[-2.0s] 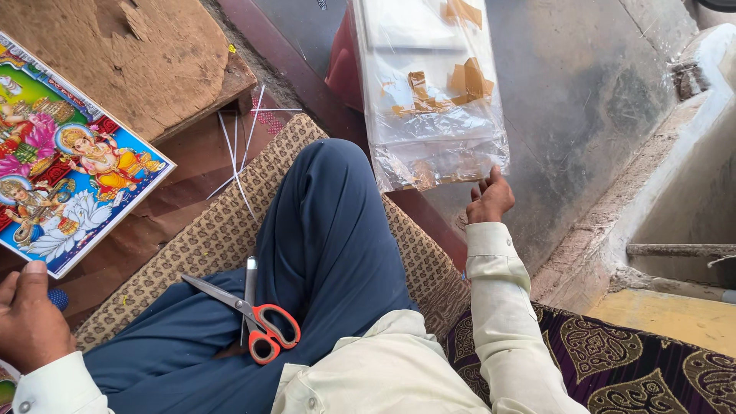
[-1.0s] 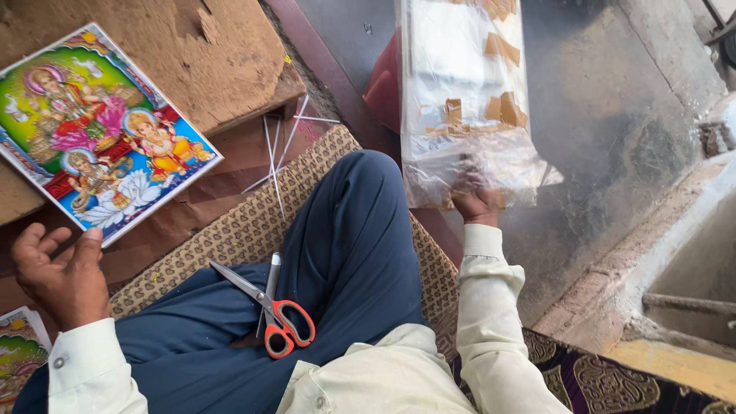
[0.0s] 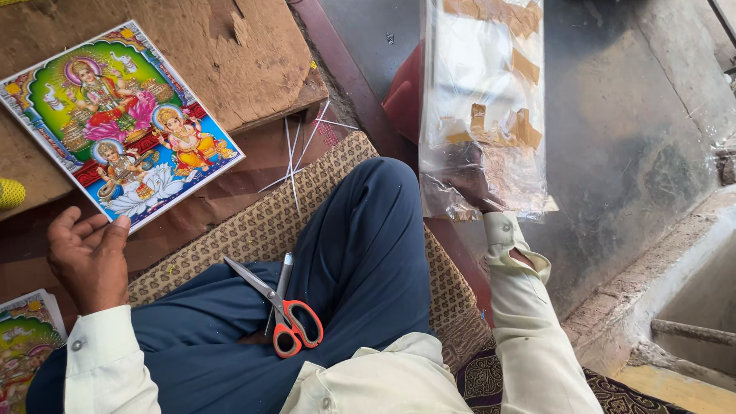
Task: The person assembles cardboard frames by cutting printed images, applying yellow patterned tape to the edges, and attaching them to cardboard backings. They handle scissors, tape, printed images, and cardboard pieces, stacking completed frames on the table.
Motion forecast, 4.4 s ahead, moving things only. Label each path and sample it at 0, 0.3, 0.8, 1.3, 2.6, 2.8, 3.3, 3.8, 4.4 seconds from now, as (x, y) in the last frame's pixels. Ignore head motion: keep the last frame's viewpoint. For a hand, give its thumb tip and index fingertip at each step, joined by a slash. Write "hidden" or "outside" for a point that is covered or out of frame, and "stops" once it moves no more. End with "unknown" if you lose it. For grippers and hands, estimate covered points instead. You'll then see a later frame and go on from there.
colorful deity print on backing board: (121, 124) (122, 123) (121, 125) (135, 127) (132, 121) (136, 117) (148, 121) stops
clear plastic sheet: hidden hidden (479, 189) (406, 37) (135, 123) (138, 119) (151, 123) stops
left hand: (127, 225)/(80, 213) (131, 226)/(82, 212) (118, 222)/(80, 213) (119, 205)/(79, 198) (167, 214)/(139, 191) (163, 215)/(142, 195) (161, 217)/(131, 196) (163, 215)/(130, 197) (155, 215)/(123, 196)
right hand: (436, 176)/(468, 135) (448, 202)/(459, 160) (507, 226)/(496, 223) outside (202, 194)/(177, 182) (236, 179)/(217, 148) (259, 159)/(252, 133) (254, 159)/(250, 134) (247, 162)/(246, 139)

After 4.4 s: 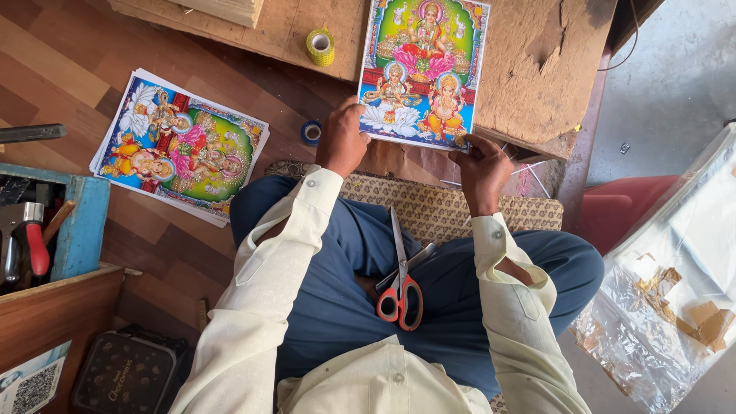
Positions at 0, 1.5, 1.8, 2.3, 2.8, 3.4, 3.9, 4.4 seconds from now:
orange-handled scissors: (403, 270) (403, 270) (402, 270) (400, 276) (465, 213) (453, 205) (459, 193) (458, 189)
left hand: (368, 137)/(365, 109) (369, 133)/(362, 99) (417, 143)/(416, 122) (406, 119)/(423, 101) (422, 95)/(424, 91) (420, 95)/(427, 71) stops
right hand: (452, 152)/(466, 136) (454, 172)/(464, 162) (382, 298)/(399, 285) (402, 294)/(412, 278) (473, 215)/(445, 218) (439, 213)/(440, 210) (455, 203)/(446, 199) (452, 201)/(445, 196)

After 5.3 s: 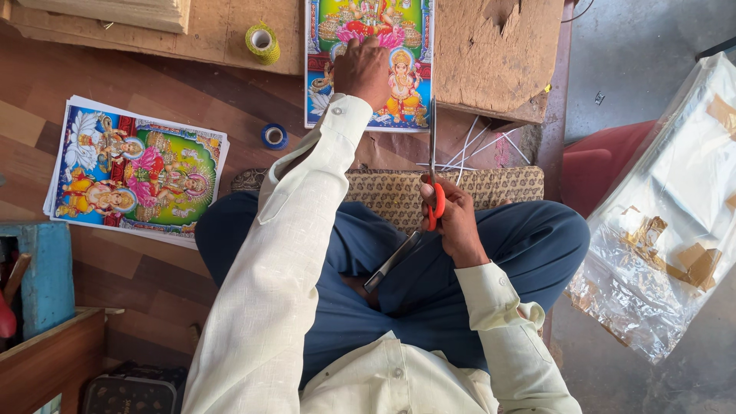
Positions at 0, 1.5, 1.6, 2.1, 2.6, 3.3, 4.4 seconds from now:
orange-handled scissors: (432, 170) (434, 147) (434, 139) (436, 138) (435, 123) (436, 119) (438, 107)
left hand: (377, 78)/(378, 61) (372, 69)/(377, 49) stops
right hand: (424, 186)/(421, 180) (429, 158)/(420, 160) (428, 149)/(422, 159) (428, 150)/(422, 156) (428, 132)/(426, 150) (429, 130)/(428, 148) (427, 115)/(428, 132)

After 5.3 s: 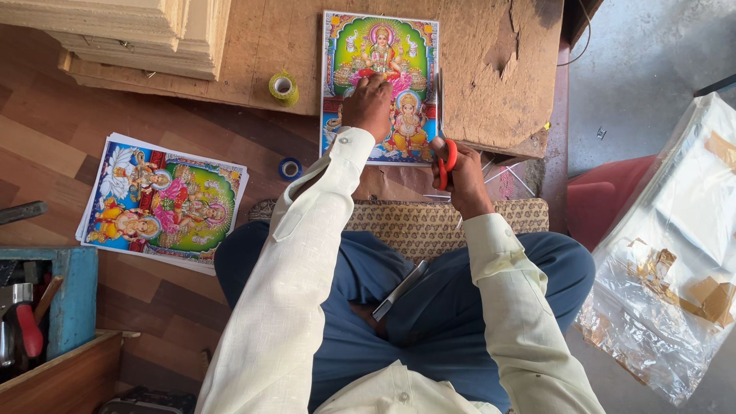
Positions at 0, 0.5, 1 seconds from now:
orange-handled scissors: (442, 131) (447, 144) (460, 179)
left hand: (379, 108)/(386, 90) (377, 110)/(386, 88) (386, 128)/(389, 99)
right hand: (437, 138)/(438, 156) (448, 150)/(431, 161) (456, 191)/(441, 184)

